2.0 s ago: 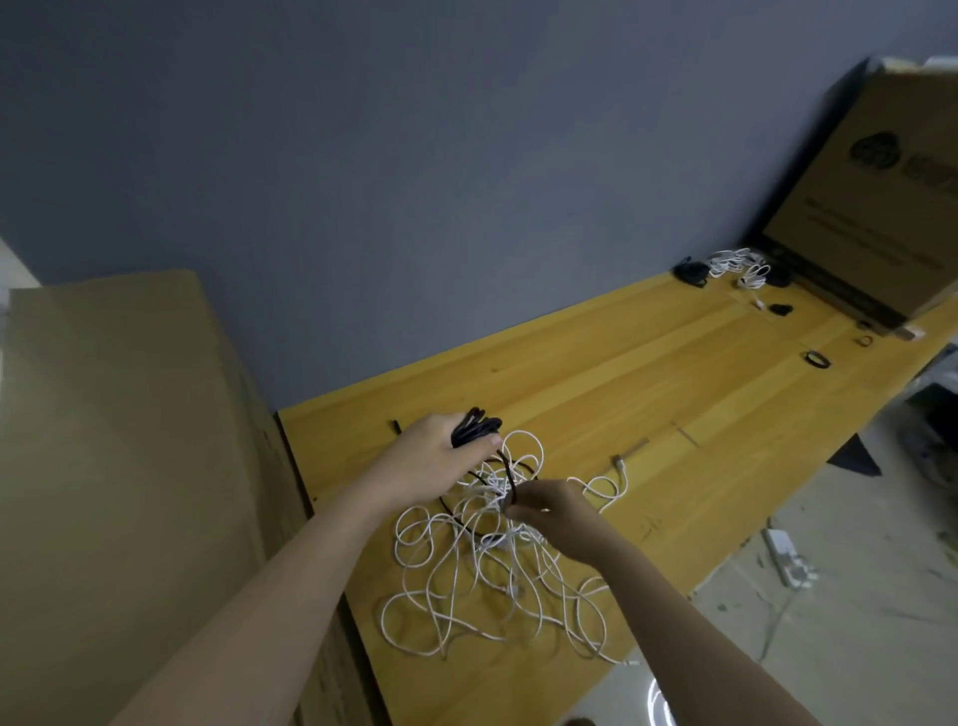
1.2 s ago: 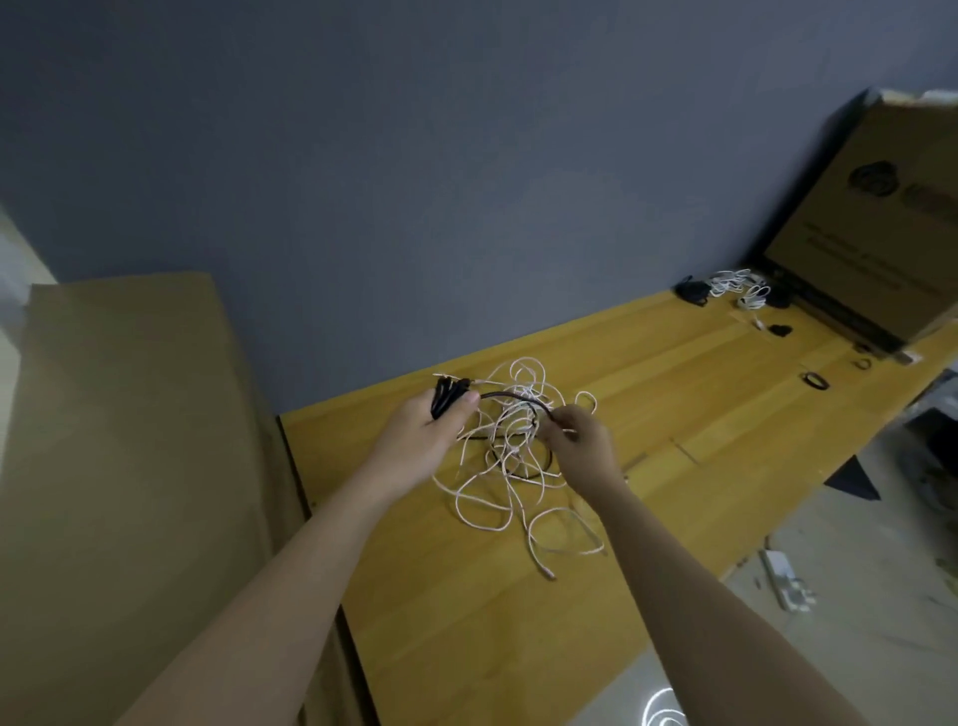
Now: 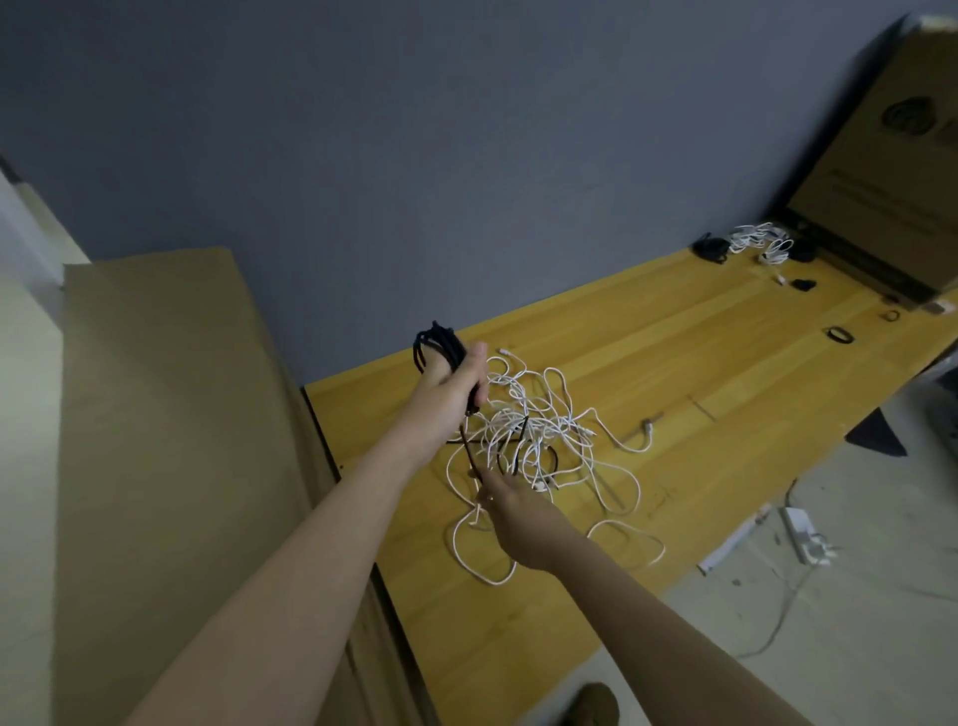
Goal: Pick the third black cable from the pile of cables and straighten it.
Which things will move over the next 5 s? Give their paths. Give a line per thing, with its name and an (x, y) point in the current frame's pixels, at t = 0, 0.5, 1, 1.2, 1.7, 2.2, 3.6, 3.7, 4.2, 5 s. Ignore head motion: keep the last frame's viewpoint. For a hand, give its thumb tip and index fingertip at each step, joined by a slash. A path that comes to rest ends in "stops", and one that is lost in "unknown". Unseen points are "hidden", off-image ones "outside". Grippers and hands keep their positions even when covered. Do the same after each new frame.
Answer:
black cable: (443, 350) (493, 391) (474, 369) (451, 345) (452, 349) (436, 349) (439, 349) (445, 355) (495, 419) (457, 359)
tangled white cable: (527, 437) (527, 437) (527, 437) (548, 377) (528, 363) (504, 405) (525, 412) stops
left hand: (483, 337)/(482, 370) (535, 389)/(513, 418) (502, 364)/(491, 387) (477, 334)/(465, 365) (477, 338)/(459, 369) (464, 332)/(447, 373) (511, 370)/(468, 369) (515, 385)/(467, 377) (531, 430)/(501, 442) (484, 354)/(474, 382)
right hand: (486, 502)/(468, 467) (534, 406)/(530, 384) (533, 422)/(532, 428) (586, 239)/(577, 249) (533, 407)/(537, 404) (552, 333)/(539, 342) (474, 476)/(473, 469) (496, 447)/(491, 443) (547, 410)/(554, 406) (531, 399)/(547, 417)

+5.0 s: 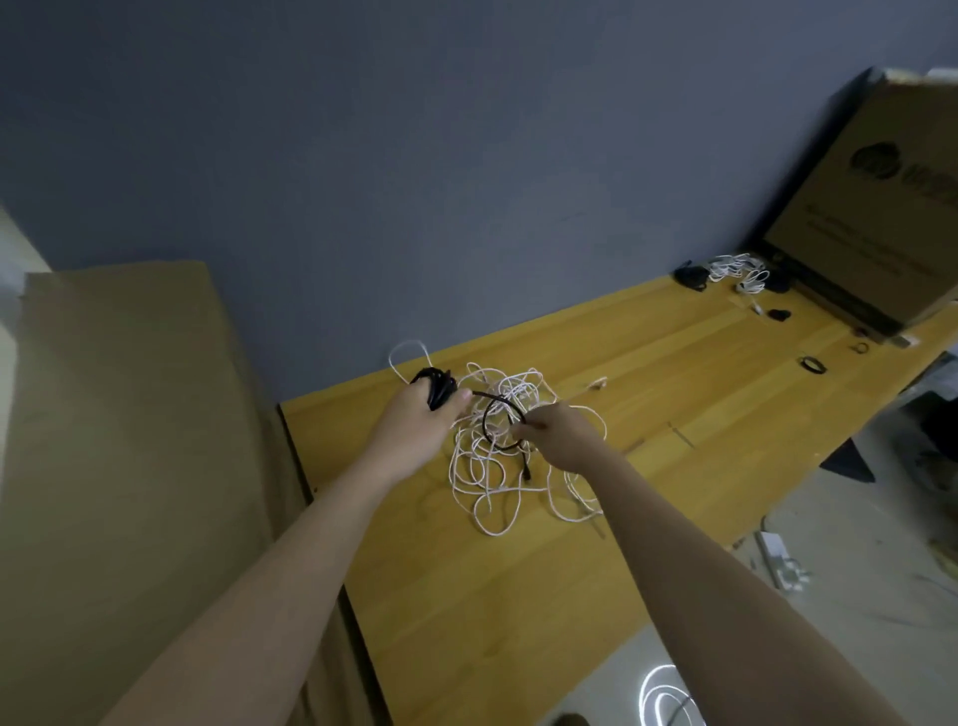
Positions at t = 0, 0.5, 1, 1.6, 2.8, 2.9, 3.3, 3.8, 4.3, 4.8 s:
black cable: (439, 386) (438, 386) (447, 388) (443, 389) (443, 385) (448, 388) (475, 417) (412, 379) (470, 457) (447, 471)
tangled white cable: (501, 446) (509, 443) (515, 443) (507, 508) stops
left hand: (467, 384)/(456, 411) (465, 362)/(448, 417) (475, 366)/(445, 427) (444, 343)/(433, 393) (483, 385)/(460, 414) (482, 387)/(454, 423) (481, 385)/(439, 423) (453, 361)/(461, 407) (482, 379)/(483, 471) (462, 365)/(453, 448)
right hand: (513, 427)/(529, 446) (590, 329)/(562, 331) (574, 307)/(554, 303) (464, 464)/(475, 475) (559, 332)/(552, 329) (551, 365)/(550, 371) (521, 419)/(504, 437) (465, 514)/(445, 494) (481, 440)/(490, 409) (468, 416)/(451, 413)

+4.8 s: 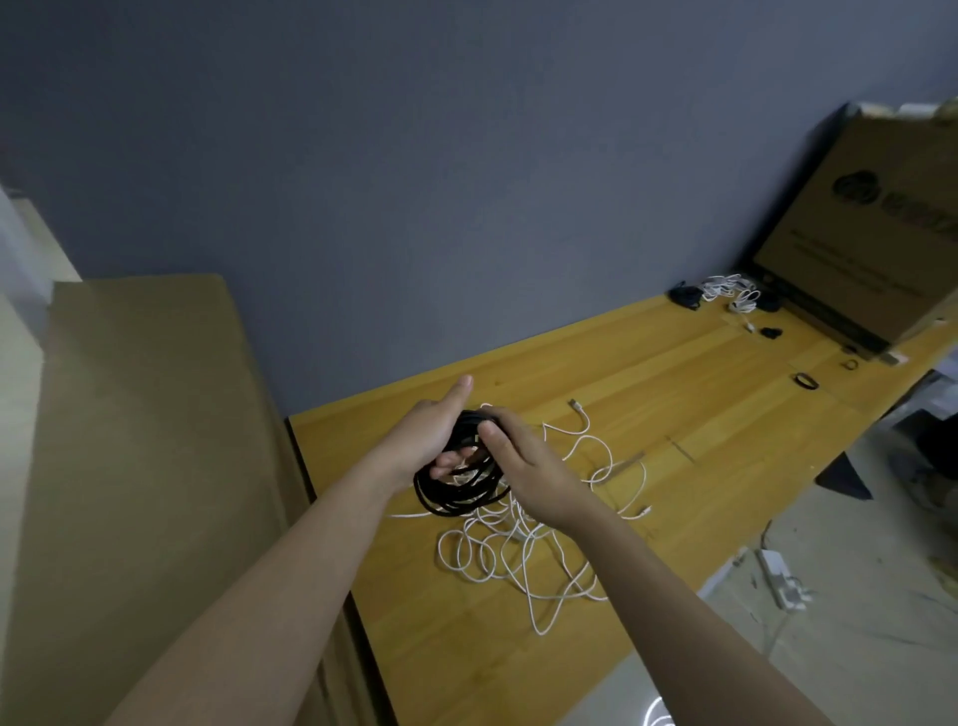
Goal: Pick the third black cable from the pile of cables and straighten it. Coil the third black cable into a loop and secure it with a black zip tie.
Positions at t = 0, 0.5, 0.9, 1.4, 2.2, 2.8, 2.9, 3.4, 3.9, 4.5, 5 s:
black cable: (461, 473) (473, 464) (570, 448) (785, 437) (840, 340) (856, 342) (853, 340) (835, 340) (838, 344) (855, 304) (858, 283)
black cable tie: (805, 380) (805, 380) (805, 380) (805, 380) (805, 380) (805, 380) (805, 380) (805, 380) (799, 359) (831, 284) (847, 255)
left hand: (474, 373)/(467, 451) (469, 359)/(474, 428) (589, 411)/(575, 424) (809, 394)/(787, 408) (844, 302)/(839, 320) (792, 325)/(789, 333) (793, 327)/(786, 336) (790, 342)/(786, 343) (789, 352)/(782, 356) (814, 284)/(816, 288) (840, 255)/(833, 255)
right hand: (481, 420)/(463, 419) (495, 426)/(482, 419) (588, 413)/(569, 405) (790, 428)/(774, 398) (852, 314)/(832, 322) (853, 322)/(846, 332) (847, 322)/(841, 331) (824, 324)/(820, 333) (821, 332)/(820, 339) (834, 288)/(833, 296) (845, 270)/(839, 276)

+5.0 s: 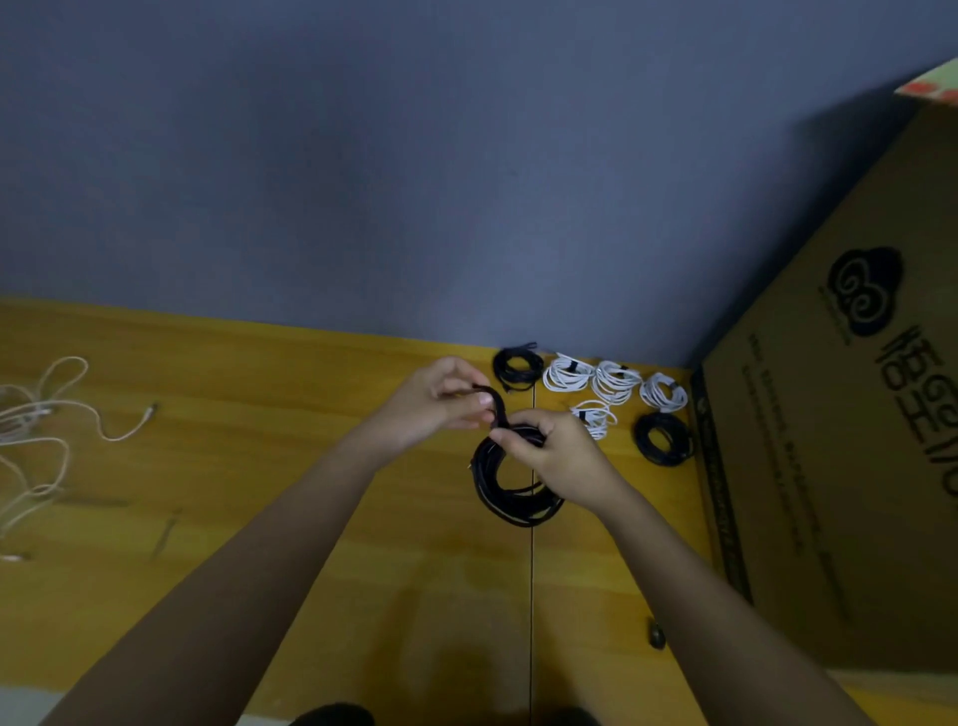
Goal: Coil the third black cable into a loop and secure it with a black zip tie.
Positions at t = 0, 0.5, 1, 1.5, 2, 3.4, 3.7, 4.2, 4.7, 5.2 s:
black cable: (516, 476) (527, 446) (568, 398) (564, 363) (548, 359) (549, 350) (553, 335) (555, 315) (536, 296) (545, 282)
black cable tie: (495, 403) (507, 359) (537, 265) (555, 242) (552, 247) (578, 276) (584, 235) (594, 194) (561, 211) (550, 227)
left hand: (489, 396)/(487, 389) (502, 353)/(507, 355) (516, 331)/(520, 324) (541, 315)/(550, 299) (542, 322)/(555, 298) (560, 308)/(567, 277) (573, 303)/(571, 264) (581, 272)/(579, 258) (556, 240)/(540, 229) (550, 233)/(565, 215)
right hand: (492, 432)/(489, 439) (507, 402)/(509, 385) (574, 340)/(567, 341) (574, 284)/(562, 297) (568, 289)/(554, 290) (564, 292)/(558, 281) (570, 261)/(572, 260) (578, 218)/(578, 230) (554, 222)/(544, 220) (553, 246)/(558, 213)

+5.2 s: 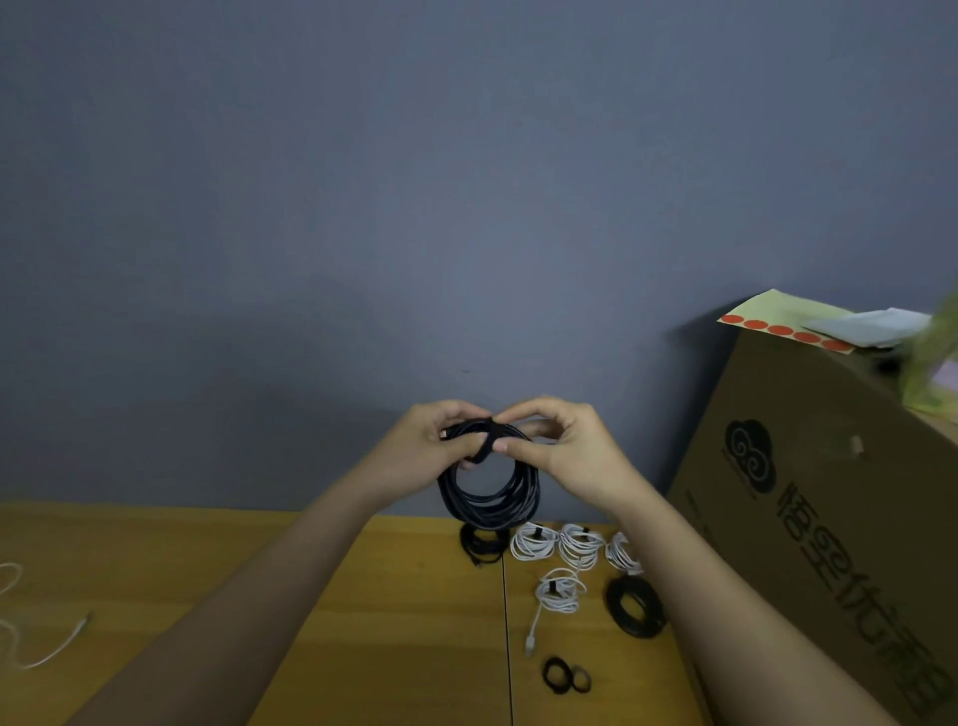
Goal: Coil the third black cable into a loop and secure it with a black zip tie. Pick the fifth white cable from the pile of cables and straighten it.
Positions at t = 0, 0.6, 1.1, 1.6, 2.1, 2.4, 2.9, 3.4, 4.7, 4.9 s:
black cable: (489, 475) (492, 473) (502, 498) (502, 526) (497, 534) (491, 576) (489, 624) (492, 598) (491, 586) (491, 586)
black cable tie: (488, 436) (493, 427) (489, 454) (489, 481) (488, 491) (499, 522) (486, 581) hidden hidden hidden
left hand: (490, 436)/(500, 422) (494, 437)/(480, 411) (493, 433)/(502, 432) (490, 452)/(491, 457) (494, 468)/(490, 481) (497, 518)/(499, 524) (484, 586)/(494, 570) (483, 573)/(482, 570) outside outside
right hand: (493, 447)/(494, 423) (500, 441)/(495, 420) (506, 472)/(493, 457) (509, 496)/(494, 487) (499, 509)/(489, 503) (492, 546)/(502, 536) (493, 588)/(500, 581) (552, 619)/(544, 623) outside outside

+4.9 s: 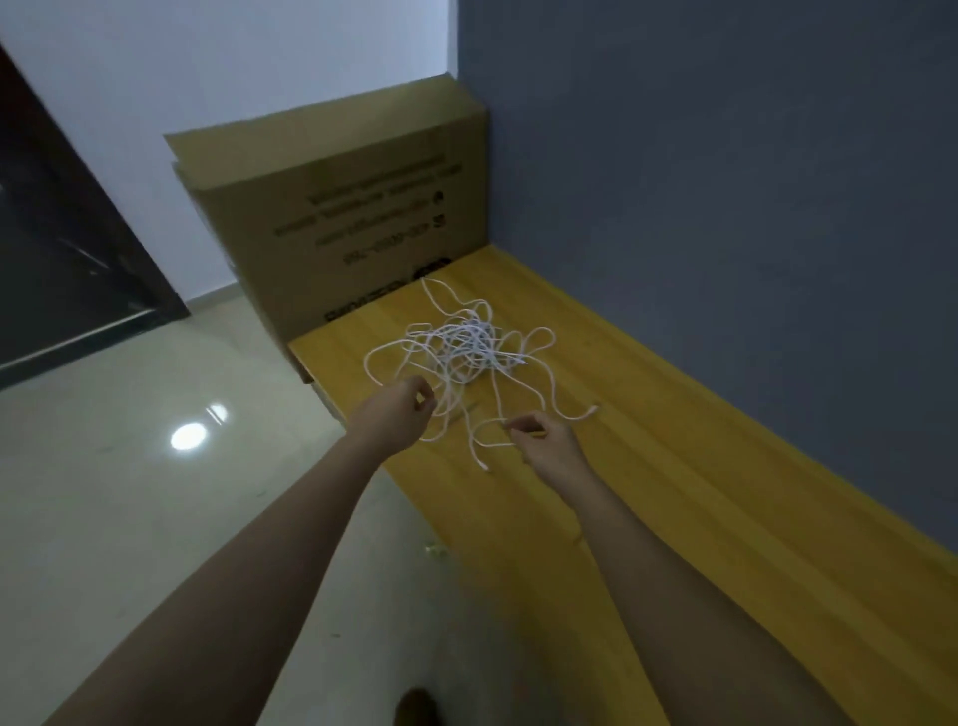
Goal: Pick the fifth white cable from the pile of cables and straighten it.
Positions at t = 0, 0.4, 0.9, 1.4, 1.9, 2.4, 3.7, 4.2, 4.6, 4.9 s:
tangled white cable: (467, 347) (467, 347) (487, 405) (490, 392) (465, 349) (448, 318) (479, 363) (470, 348) (453, 351) (460, 352)
left hand: (434, 395)/(428, 397) (376, 342)/(376, 345) (401, 319)/(403, 322) (435, 252)/(452, 255) (412, 81)/(449, 55) outside (420, 162)/(411, 164) (397, 185)/(392, 185) (385, 190)/(376, 198) (386, 176)/(370, 194)
right hand: (512, 429)/(503, 429) (468, 395)/(462, 396) (467, 433)/(472, 435) (461, 277)/(468, 283) (426, 115)/(415, 83) (391, 50)/(395, 22) (392, 252)/(412, 257) (359, 216)/(366, 215) (367, 169)/(377, 197) (409, 186)/(414, 198)

